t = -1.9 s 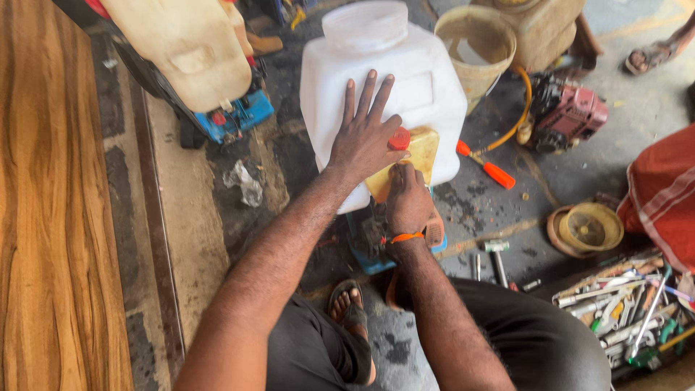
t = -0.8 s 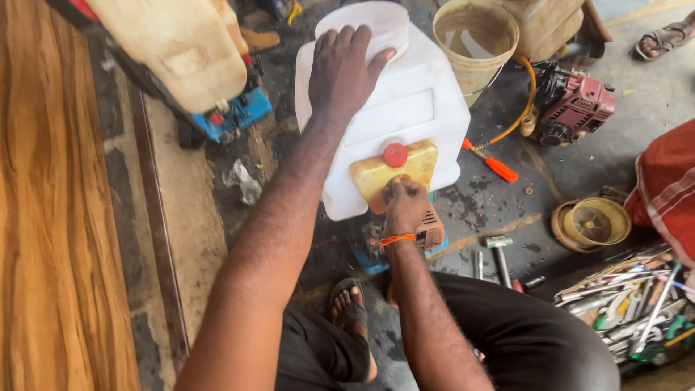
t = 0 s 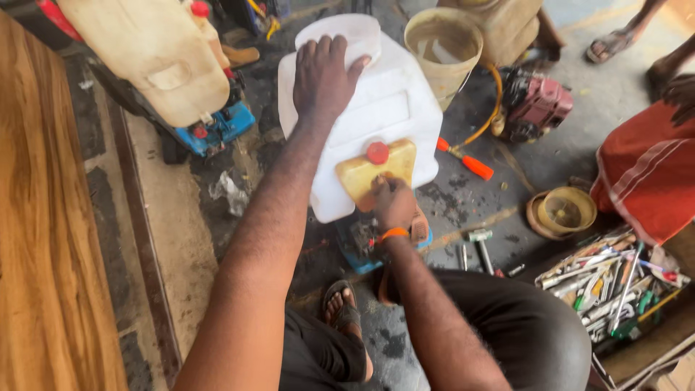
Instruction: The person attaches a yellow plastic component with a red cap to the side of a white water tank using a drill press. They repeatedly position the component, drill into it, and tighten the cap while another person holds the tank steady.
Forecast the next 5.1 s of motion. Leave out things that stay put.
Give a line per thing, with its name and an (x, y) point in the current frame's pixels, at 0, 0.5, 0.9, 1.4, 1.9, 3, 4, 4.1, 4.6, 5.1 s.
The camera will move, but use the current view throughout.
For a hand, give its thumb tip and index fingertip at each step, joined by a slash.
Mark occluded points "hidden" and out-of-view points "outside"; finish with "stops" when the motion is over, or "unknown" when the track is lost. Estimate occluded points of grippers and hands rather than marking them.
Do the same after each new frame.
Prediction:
left hand: (367, 62)/(342, 53) (370, 62)/(347, 50) (370, 61)/(347, 53) (372, 61)/(348, 53) (372, 55)/(348, 36) (370, 60)/(345, 49) (390, 181)/(380, 113) (389, 181)/(371, 111) (368, 169)/(325, 117) (383, 166)/(368, 80)
right hand: (380, 177)/(384, 181) (384, 171)/(384, 175) (384, 173)/(380, 183) (382, 181)/(391, 181) (382, 164)/(373, 170) (380, 176)/(380, 176) (377, 188)/(382, 189) (378, 186)/(382, 178) (424, 187)/(418, 187) (396, 189)/(386, 196)

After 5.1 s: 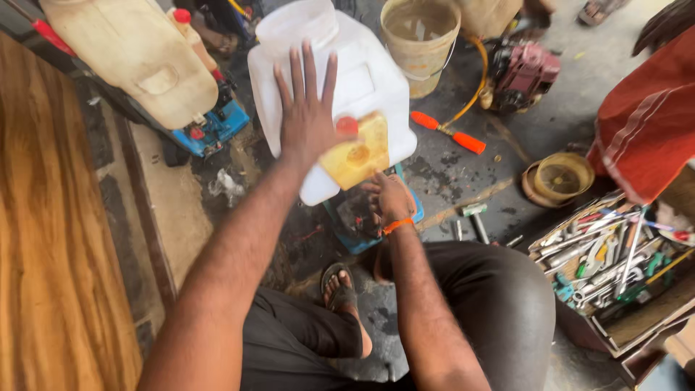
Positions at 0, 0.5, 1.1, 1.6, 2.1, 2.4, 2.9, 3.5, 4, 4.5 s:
white plastic sprayer tank: (329, 96) (334, 95) (332, 93) (324, 81) (319, 74) stops
small yellow tank with red cap: (354, 149) (350, 153) (348, 150) (334, 125) (331, 120) (332, 120) (337, 122) (337, 122) (337, 119) (341, 127)
left hand: (357, 141)/(329, 57) (329, 49)/(292, 31) (331, 52)/(289, 19) (320, 48)/(276, 9) (318, 33)/(272, 19) (319, 37)/outside (330, 55)/outside (333, 110)/(302, 34) (330, 111)/(303, 39) (320, 81)/(264, 24)
right hand: (377, 165)/(369, 173) (362, 164)/(352, 178) (357, 162)/(349, 177) (344, 139)/(337, 162) (344, 137)/(338, 158) (345, 137)/(338, 155) (349, 139)/(344, 156) (349, 140)/(344, 155) (390, 166)/(384, 169) (353, 151)/(351, 164)

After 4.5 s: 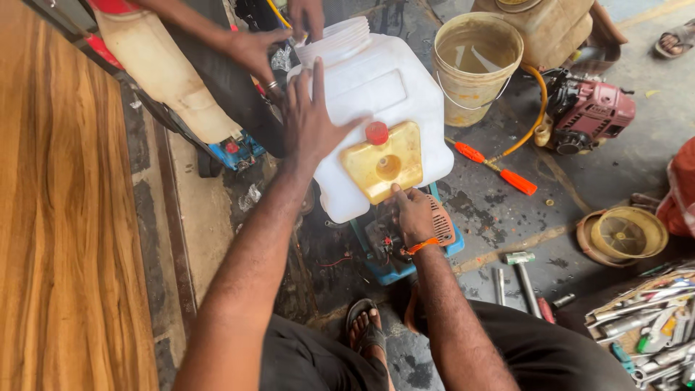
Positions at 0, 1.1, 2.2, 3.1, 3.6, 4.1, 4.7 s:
stubby red-handled screwdriver: hidden hidden (412, 179) (390, 166) (394, 164) hidden hidden
left hand: (371, 119)/(318, 56) (365, 176)/(299, 161) (399, 191)/(324, 171) (399, 189)/(331, 168) stops
right hand: (395, 187)/(391, 200) (405, 188)/(460, 147) (417, 185)/(416, 172) (396, 172)/(398, 167) (395, 170)/(400, 167) (390, 166)/(394, 162) (400, 177)/(394, 164)

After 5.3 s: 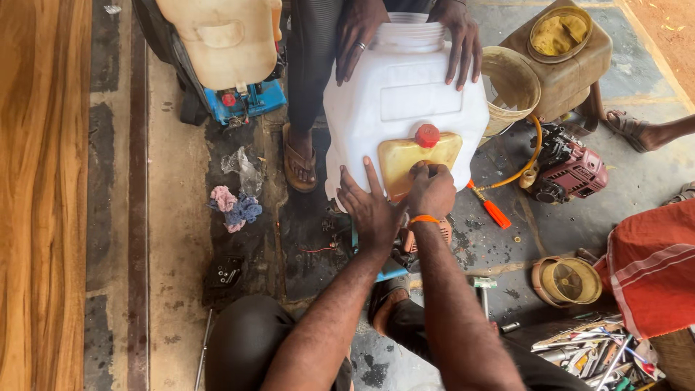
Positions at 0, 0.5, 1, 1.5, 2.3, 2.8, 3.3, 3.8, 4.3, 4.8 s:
right hand: (420, 165)/(424, 174) (420, 168)/(424, 172) (414, 157)/(411, 164) (420, 161)/(422, 169) (413, 170)/(409, 172) (426, 162)/(422, 172) (421, 166)/(418, 168) (421, 154)/(414, 160) (415, 170)/(419, 171) (414, 183)/(430, 171)

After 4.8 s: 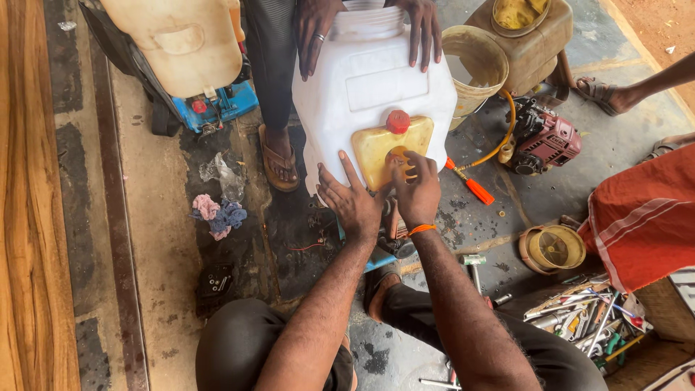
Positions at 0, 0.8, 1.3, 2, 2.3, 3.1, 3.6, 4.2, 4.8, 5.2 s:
white plastic sprayer tank: (375, 98) (374, 104) (387, 100) (388, 108) (375, 106) (379, 98) stops
small yellow tank with red cap: (392, 150) (390, 152) (390, 151) (376, 148) (374, 146) (393, 146) stops
stubby red-handled screwdriver: (400, 164) (426, 212) (468, 233) hidden hidden (415, 194) (422, 202) (397, 159) stops
left hand: (394, 184)/(338, 155) (394, 187)/(337, 155) (387, 191)/(351, 142) (370, 130)/(363, 43) (383, 104)/(363, 39) (373, 188)/(366, 120) stops
right hand: (392, 169)/(406, 156) (440, 219)/(428, 208) (477, 237)/(467, 229) (375, 173)/(366, 189) (376, 170)/(369, 187) (427, 199)/(419, 186) (433, 206)/(422, 194) (395, 162)/(399, 154) stops

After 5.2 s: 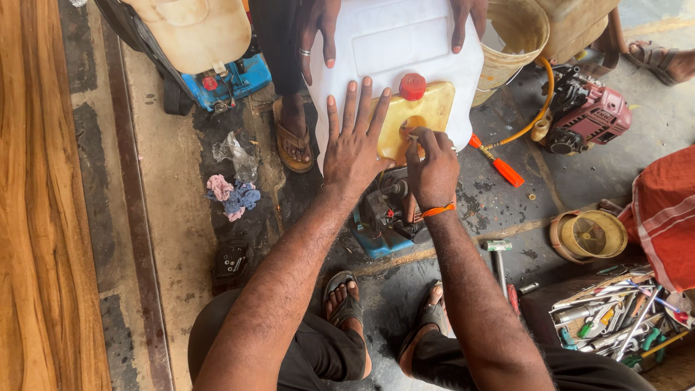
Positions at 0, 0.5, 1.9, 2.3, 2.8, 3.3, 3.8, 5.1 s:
right hand: (415, 142)/(414, 131) (415, 135)/(415, 127) (405, 132)/(411, 130) (409, 127)/(415, 130) (416, 131)/(424, 127) (417, 124)/(423, 136) (411, 127)/(421, 134) (416, 126)/(417, 133)

